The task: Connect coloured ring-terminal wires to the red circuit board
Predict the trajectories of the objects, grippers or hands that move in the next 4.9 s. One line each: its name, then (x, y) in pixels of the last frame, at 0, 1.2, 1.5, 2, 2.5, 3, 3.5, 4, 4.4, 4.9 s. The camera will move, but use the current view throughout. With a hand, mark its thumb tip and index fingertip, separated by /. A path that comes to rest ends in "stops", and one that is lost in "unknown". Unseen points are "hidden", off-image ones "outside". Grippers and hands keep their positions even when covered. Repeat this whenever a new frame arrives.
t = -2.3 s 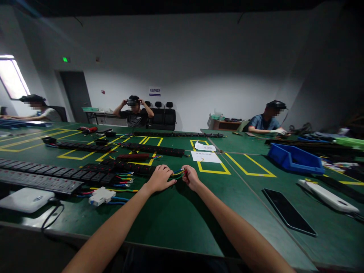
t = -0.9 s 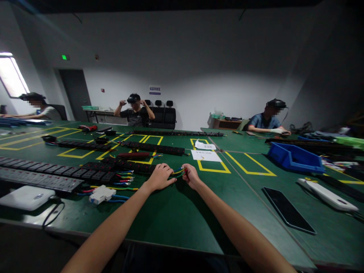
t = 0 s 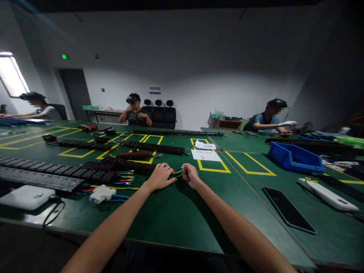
left hand: (176, 179)/(173, 174) (174, 175)/(173, 174) (172, 174)/(173, 174) (173, 175)/(172, 175) (172, 174)/(172, 172) (172, 173)/(173, 172) (170, 172)/(172, 172) (171, 174)/(172, 173) stops

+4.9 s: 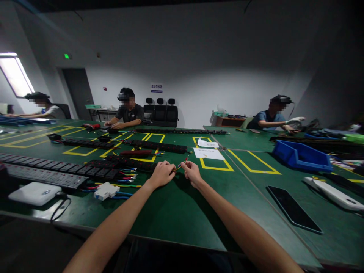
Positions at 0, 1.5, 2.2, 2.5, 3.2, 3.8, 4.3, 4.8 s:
right hand: (180, 162)/(183, 165) (180, 162)/(181, 165) (184, 158)/(180, 164) (185, 157)/(181, 163) (181, 165)/(182, 161) (179, 162)/(183, 168) (177, 167)/(179, 167) (176, 170)/(178, 168)

